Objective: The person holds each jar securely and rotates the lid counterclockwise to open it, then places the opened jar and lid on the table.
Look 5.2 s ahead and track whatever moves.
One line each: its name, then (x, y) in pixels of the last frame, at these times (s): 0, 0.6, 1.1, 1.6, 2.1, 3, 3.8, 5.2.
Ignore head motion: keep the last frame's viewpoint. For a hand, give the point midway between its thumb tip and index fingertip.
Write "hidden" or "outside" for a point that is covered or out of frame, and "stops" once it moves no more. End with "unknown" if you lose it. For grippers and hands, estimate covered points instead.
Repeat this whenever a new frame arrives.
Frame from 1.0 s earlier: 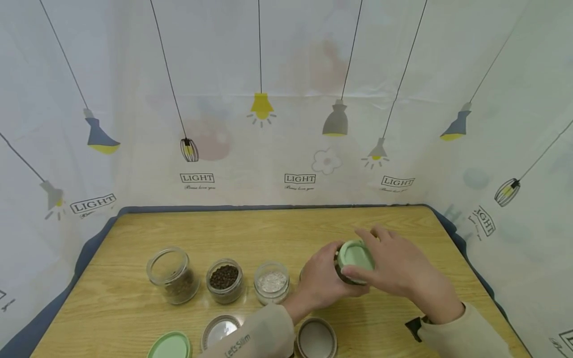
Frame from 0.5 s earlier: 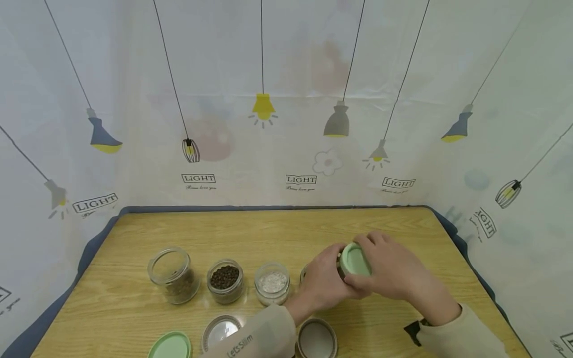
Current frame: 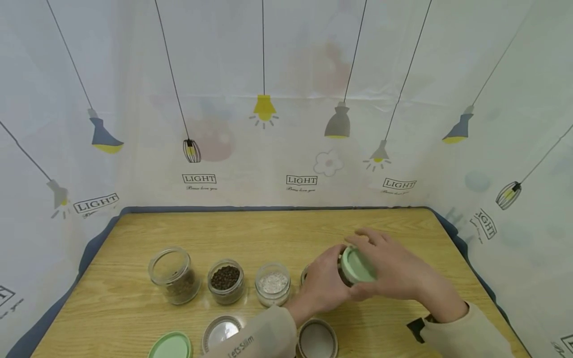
clear jar of coffee beans: (348, 272) (348, 271) (347, 272) (348, 272) (347, 273) (346, 274) (354, 272) (363, 269)
light green jar lid: (359, 266) (357, 263) (357, 266) (357, 263) (357, 266) (355, 267) (372, 262) (399, 304)
right hand: (344, 256) (343, 257) (341, 259) (346, 254) (343, 261) (344, 261) (361, 256) (381, 296)

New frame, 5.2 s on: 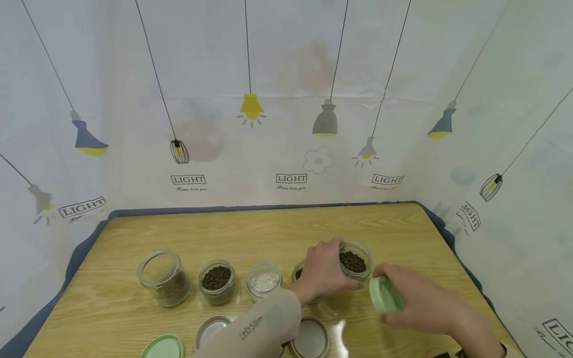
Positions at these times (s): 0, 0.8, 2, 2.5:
clear jar of coffee beans: (353, 265) (355, 271) (351, 277) (352, 278)
light green jar lid: (387, 297) (365, 335) (352, 335) (351, 335)
left hand: (351, 258) (351, 267) (346, 272) (348, 274)
right hand: (370, 290) (354, 320) (343, 326) (349, 323)

